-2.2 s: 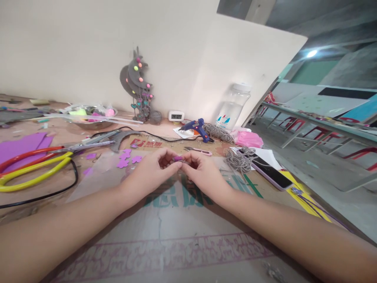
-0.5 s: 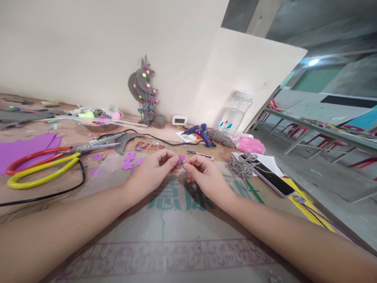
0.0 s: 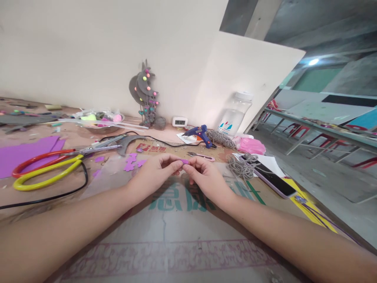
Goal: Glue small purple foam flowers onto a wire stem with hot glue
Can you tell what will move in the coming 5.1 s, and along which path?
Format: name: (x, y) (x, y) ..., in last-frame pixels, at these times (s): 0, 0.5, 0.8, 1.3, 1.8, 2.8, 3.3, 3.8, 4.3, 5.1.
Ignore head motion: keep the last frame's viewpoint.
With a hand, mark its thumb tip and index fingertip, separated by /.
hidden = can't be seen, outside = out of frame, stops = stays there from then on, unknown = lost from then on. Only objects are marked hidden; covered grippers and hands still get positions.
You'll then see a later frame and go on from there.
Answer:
left hand: (183, 162)/(185, 166) (183, 162)/(183, 166) (184, 164)/(184, 165) (184, 163)/(183, 167) (183, 162)/(182, 167) (184, 161)/(181, 167) (185, 164)/(183, 168) (184, 165)/(182, 170) (185, 168)/(183, 167) (180, 162)/(184, 153)
right hand: (183, 166)/(184, 170) (184, 166)/(182, 169) (185, 165)/(184, 170) (184, 167)/(182, 172) (189, 162)/(189, 165) (191, 160)/(194, 168) (185, 168)/(183, 170) (187, 164)/(187, 166) (189, 163)/(187, 167) (189, 165)/(189, 169)

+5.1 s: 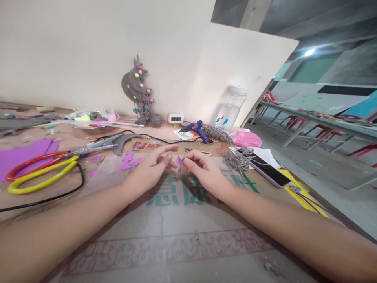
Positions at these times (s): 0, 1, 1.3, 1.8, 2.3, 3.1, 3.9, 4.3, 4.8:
left hand: (176, 157)/(180, 149) (179, 164)/(178, 169) (180, 165)/(178, 171) (179, 165)/(175, 172) (178, 166)/(174, 173) (178, 165)/(174, 176) (175, 161)/(176, 166) (176, 161)/(176, 166) (180, 165)/(179, 166)

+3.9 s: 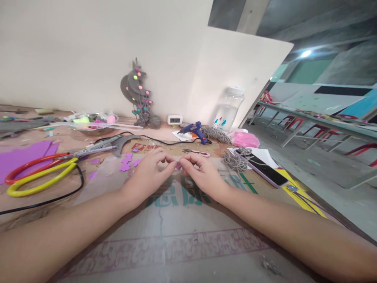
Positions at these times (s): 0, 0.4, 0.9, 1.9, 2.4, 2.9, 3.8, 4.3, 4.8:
purple foam flower on gray stem: (178, 165) (177, 164) (179, 161) (178, 159) (179, 157) (178, 159) (176, 159) (175, 159) (181, 161)
left hand: (174, 163)/(175, 167) (175, 162)/(175, 167) (178, 166)/(178, 167) (174, 159)/(173, 158) (175, 160)/(176, 166) (176, 161)/(179, 164) (175, 161)/(171, 154) (174, 158)/(176, 162) (178, 162)/(181, 164)
right hand: (181, 160)/(180, 168) (179, 163)/(181, 164) (181, 162)/(181, 165) (183, 158)/(183, 163) (184, 155)/(184, 161) (182, 158)/(184, 163) (180, 161)/(181, 166) (183, 156)/(183, 163) (177, 162)/(174, 159)

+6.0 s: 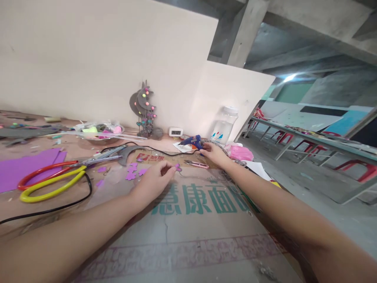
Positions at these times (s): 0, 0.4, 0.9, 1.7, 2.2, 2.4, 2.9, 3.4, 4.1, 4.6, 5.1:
purple foam flower on gray stem: (178, 167) (178, 168) (182, 174) (179, 172) (180, 175) (179, 171) stops
blue hot glue gun: (193, 141) (192, 141) (208, 146) (206, 161) (217, 175) (213, 175) (209, 175) stops
left hand: (177, 167)/(175, 174) (177, 168)/(175, 175) (180, 175)/(179, 180) (178, 170)/(176, 176) (180, 173)/(176, 179) (177, 171)/(173, 178) (176, 170)/(172, 177) (178, 170)/(173, 176) stops
right hand: (200, 150)/(201, 144) (193, 148)/(195, 144) (199, 156)/(191, 155) (195, 168)/(193, 171) (206, 183)/(205, 182) (203, 182)/(202, 181) (202, 182)/(203, 183) (201, 182)/(205, 184) (202, 182)/(199, 177) (201, 183)/(201, 180) (201, 182)/(200, 180)

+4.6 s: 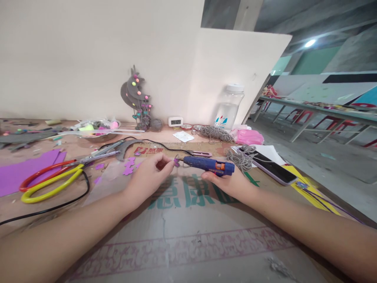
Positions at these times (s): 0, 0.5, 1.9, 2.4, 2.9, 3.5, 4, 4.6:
blue hot glue gun: (208, 164) (207, 164) (194, 130) stops
left hand: (175, 162)/(172, 168) (175, 159)/(170, 168) (176, 159)/(175, 168) (175, 161)/(173, 168) (173, 158)/(170, 164) (172, 156)/(173, 162) (169, 158)/(172, 156) (168, 157)/(175, 161)
right hand: (201, 172)/(201, 170) (201, 172)/(201, 169) (201, 124)/(206, 110) unknown

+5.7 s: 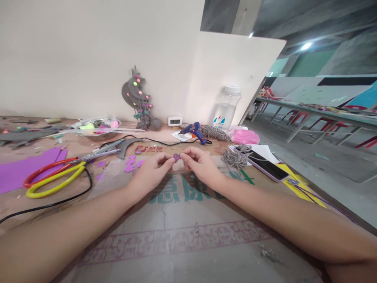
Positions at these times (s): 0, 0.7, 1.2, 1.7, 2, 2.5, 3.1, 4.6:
left hand: (175, 159)/(173, 169) (178, 162)/(177, 171) (177, 162)/(178, 164) (177, 163)/(178, 164) (175, 161)/(176, 164) (169, 154)/(175, 154) (173, 157)/(174, 162) (176, 160)/(178, 163)

